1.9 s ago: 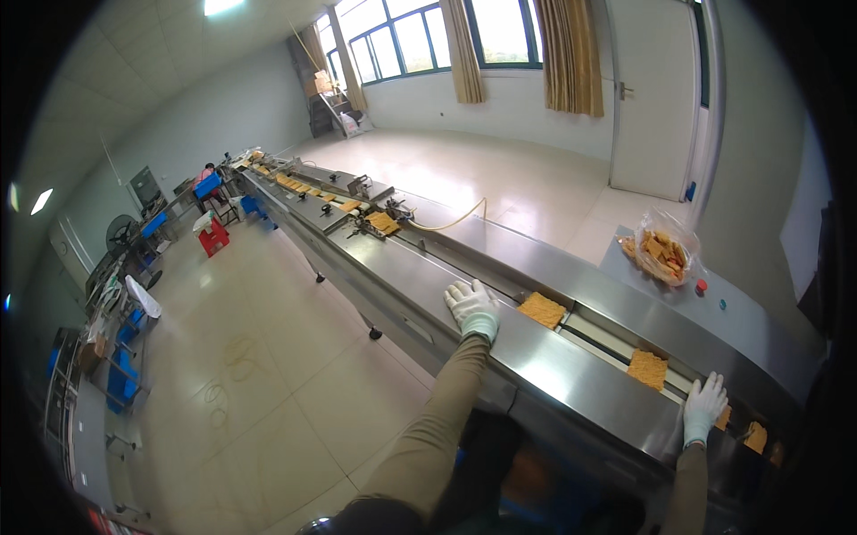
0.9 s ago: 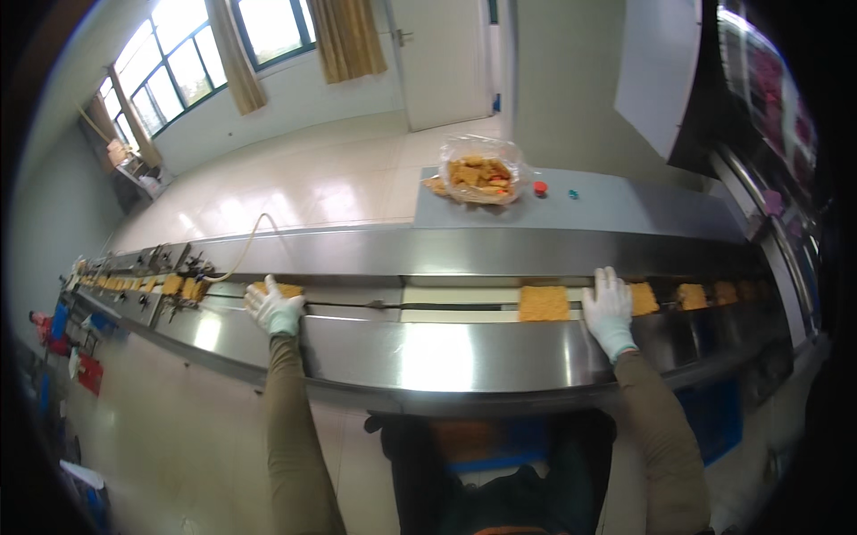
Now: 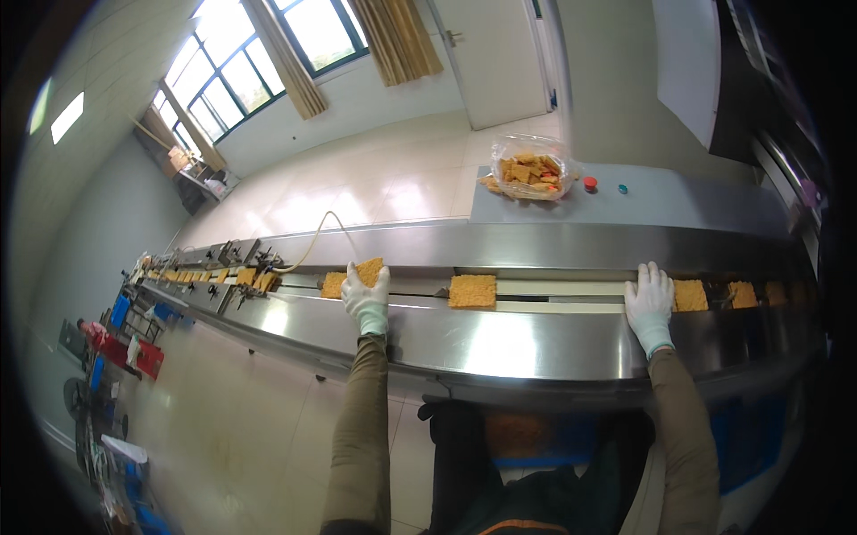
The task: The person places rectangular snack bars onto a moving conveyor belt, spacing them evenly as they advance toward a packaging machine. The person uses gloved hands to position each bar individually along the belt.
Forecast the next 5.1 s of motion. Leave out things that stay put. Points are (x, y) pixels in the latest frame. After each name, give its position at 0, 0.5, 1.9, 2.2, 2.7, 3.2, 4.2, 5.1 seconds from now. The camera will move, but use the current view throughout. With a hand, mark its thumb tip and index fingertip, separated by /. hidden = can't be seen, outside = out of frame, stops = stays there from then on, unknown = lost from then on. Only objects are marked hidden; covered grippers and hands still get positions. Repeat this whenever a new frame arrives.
rectangular golden snack bar: (368, 273) (530, 248) (558, 242) stops
left hand: (383, 272)/(346, 266) (542, 254)/(504, 234) (368, 298)/(349, 299) (365, 300)/(349, 302) (366, 299)/(348, 299) (368, 299)/(350, 299) (371, 296)/(353, 296) (359, 299)/(344, 299)

